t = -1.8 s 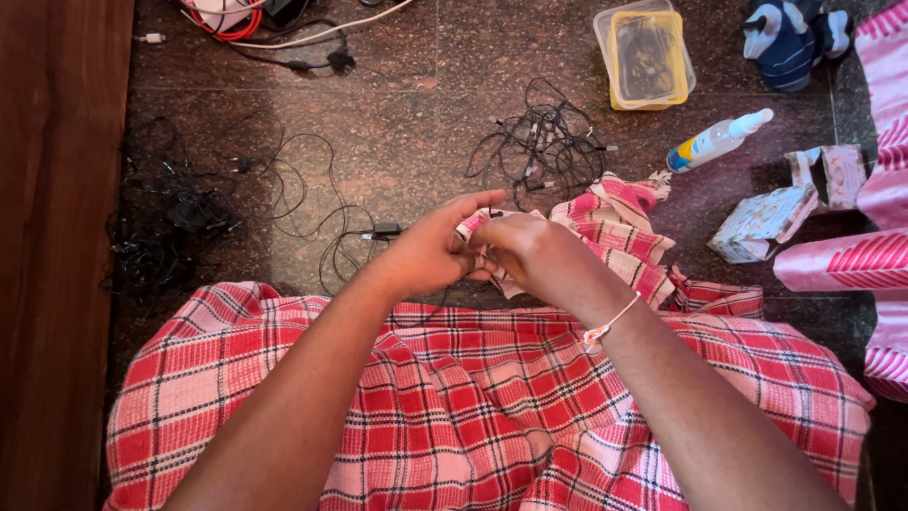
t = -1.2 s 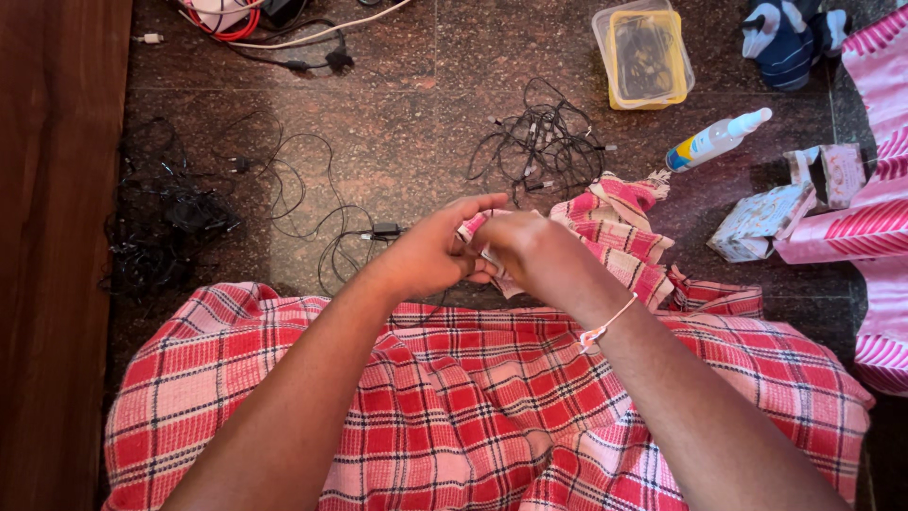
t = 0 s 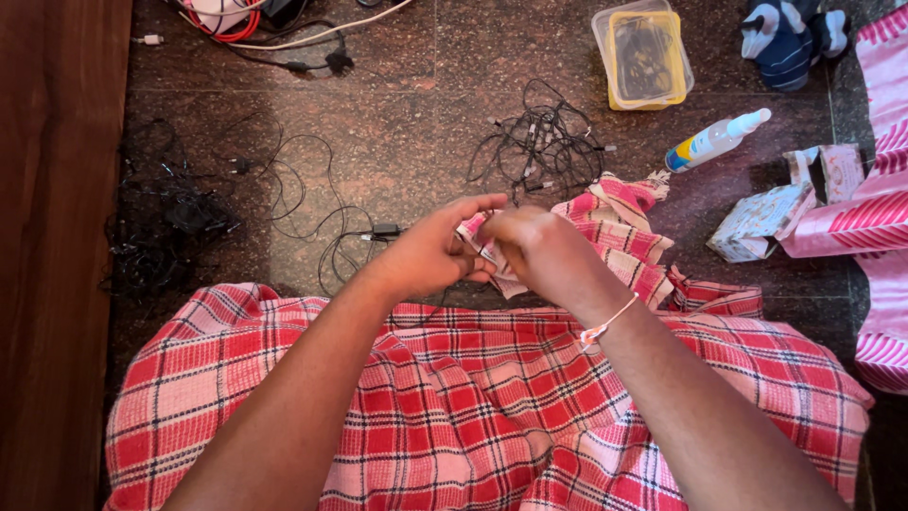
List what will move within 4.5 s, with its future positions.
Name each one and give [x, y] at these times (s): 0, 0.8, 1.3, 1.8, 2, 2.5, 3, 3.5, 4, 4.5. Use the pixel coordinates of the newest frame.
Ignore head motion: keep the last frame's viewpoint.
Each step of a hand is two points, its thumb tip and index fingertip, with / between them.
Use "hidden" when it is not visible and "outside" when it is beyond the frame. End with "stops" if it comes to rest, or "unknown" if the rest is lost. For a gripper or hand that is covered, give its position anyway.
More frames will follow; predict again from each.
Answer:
pink and cream checked cloth: [603, 234] [545, 248] [539, 254] [609, 237] [609, 237] [611, 237] [607, 237] [607, 235] stops
left hand: [481, 270]/[505, 200] [479, 260]/[498, 198] [477, 261]/[512, 191] [487, 232]/[487, 190] [485, 230]/[477, 192] [472, 230]/[469, 191] [468, 231]/[468, 190] [470, 225]/[467, 189] [477, 224]/[479, 200] [481, 226]/[485, 213]
right hand: [497, 244]/[488, 235] [531, 199]/[519, 192] [511, 211]/[515, 192] [499, 223]/[510, 204] [490, 227]/[501, 214] [511, 225]/[513, 214] [501, 235]/[485, 222] [500, 233]/[488, 225] [493, 231]/[484, 221] [489, 220]/[488, 226]

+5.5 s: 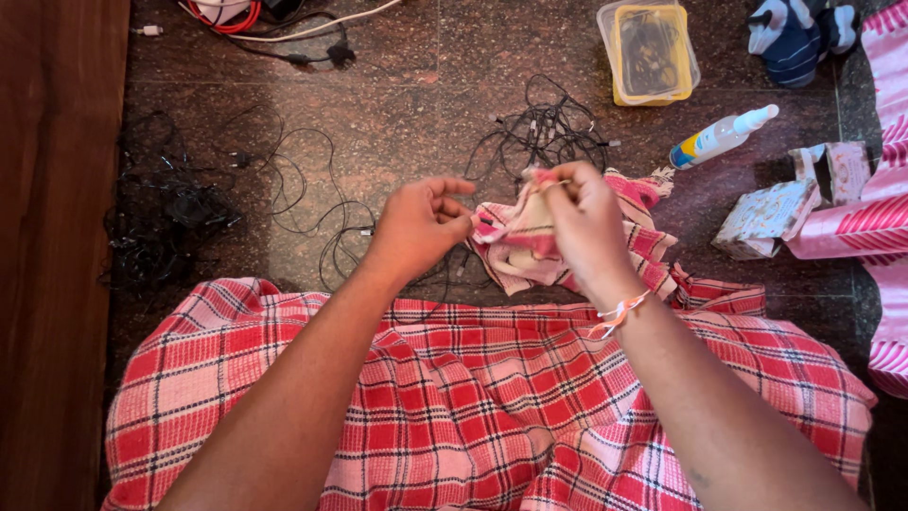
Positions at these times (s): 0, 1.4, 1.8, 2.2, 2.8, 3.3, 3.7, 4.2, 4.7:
pink and cream checked cloth: [539, 238] [605, 230] stops
left hand: [467, 224]/[471, 192] [475, 231]/[479, 226] [470, 226]/[470, 221] [472, 226]/[473, 228] [473, 225]/[471, 229] [476, 222]/[475, 221] stops
right hand: [546, 185]/[541, 181] [493, 227]/[491, 205] [488, 239]/[485, 216] [500, 226]/[495, 213] [495, 232]/[484, 213] [489, 225]/[491, 213] stops

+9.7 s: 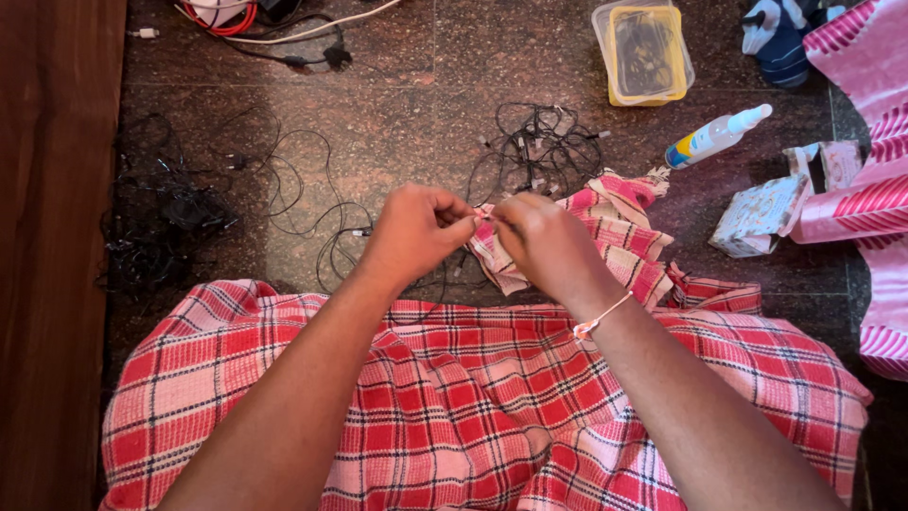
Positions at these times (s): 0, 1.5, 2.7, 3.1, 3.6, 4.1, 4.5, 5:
tangled black earphones: [539, 149] [540, 151] [537, 149] [536, 148] [535, 150] [533, 150] [529, 152] [520, 155]

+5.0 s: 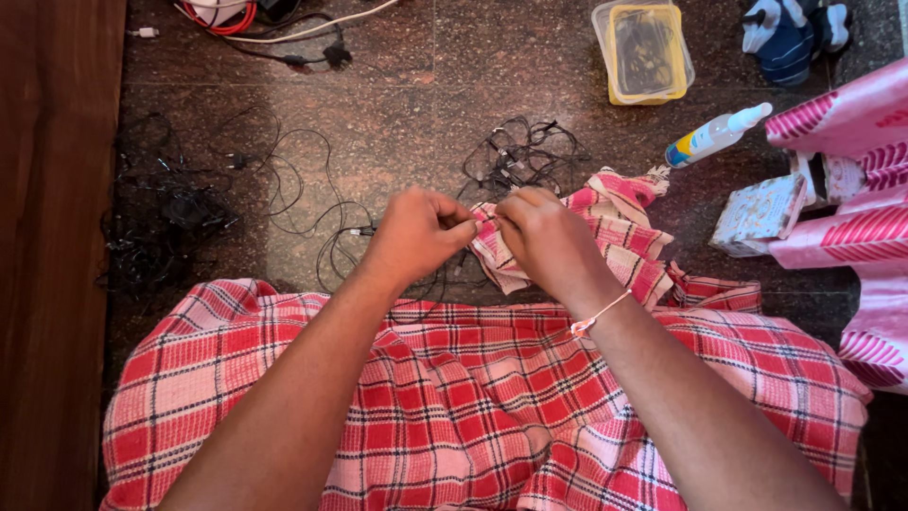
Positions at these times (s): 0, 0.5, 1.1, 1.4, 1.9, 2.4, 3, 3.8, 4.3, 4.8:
right hand: [500, 221]/[499, 213] [488, 231]/[488, 219] [495, 222]/[494, 215] [488, 232]/[487, 220] [496, 225]/[494, 216] [500, 222]/[500, 217] [490, 231]/[489, 221] [500, 216]/[500, 193] [509, 217]/[500, 207] [492, 230]/[487, 219]

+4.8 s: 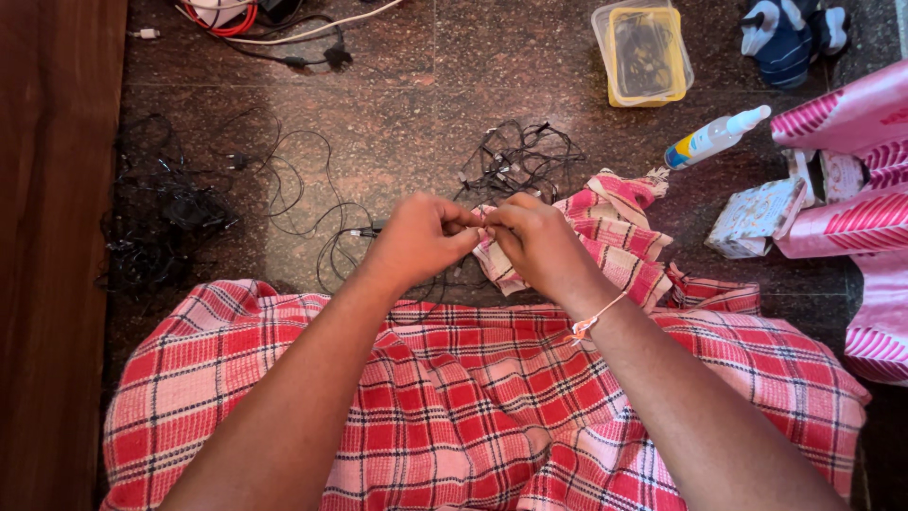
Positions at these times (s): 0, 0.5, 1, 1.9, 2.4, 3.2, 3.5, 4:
pink and cream checked cloth: [597, 233] [600, 232] [594, 235] [526, 244] [520, 245] [597, 236] stops
left hand: [476, 238]/[473, 227] [466, 240]/[467, 235] [474, 232]/[475, 235] [462, 209]/[466, 204] [475, 214]/[470, 213] stops
right hand: [492, 230]/[487, 219] [496, 214]/[495, 203] [492, 236]/[486, 220] [522, 205]/[516, 193] [516, 207]/[510, 198] [488, 222]/[486, 211] stops

